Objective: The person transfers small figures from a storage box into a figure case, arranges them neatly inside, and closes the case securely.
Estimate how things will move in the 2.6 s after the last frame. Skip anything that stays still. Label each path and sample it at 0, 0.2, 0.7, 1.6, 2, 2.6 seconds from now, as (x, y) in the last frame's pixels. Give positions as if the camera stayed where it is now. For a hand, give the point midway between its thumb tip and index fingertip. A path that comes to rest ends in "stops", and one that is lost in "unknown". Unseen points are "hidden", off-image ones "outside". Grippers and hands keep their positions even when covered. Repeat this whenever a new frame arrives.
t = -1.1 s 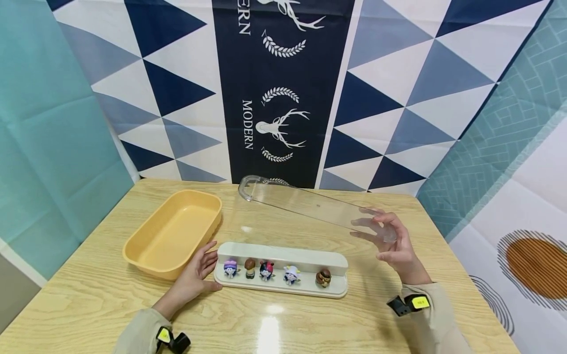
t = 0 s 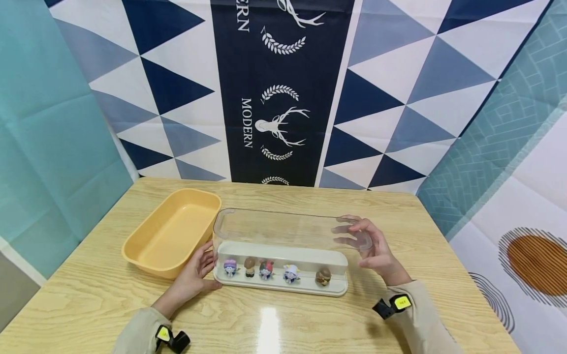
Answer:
clear plastic case lid: (290, 243) (287, 246) (286, 247) (282, 257) (282, 258) hidden
right hand: (361, 246) (358, 248) (354, 252) (349, 264) (348, 265) unknown

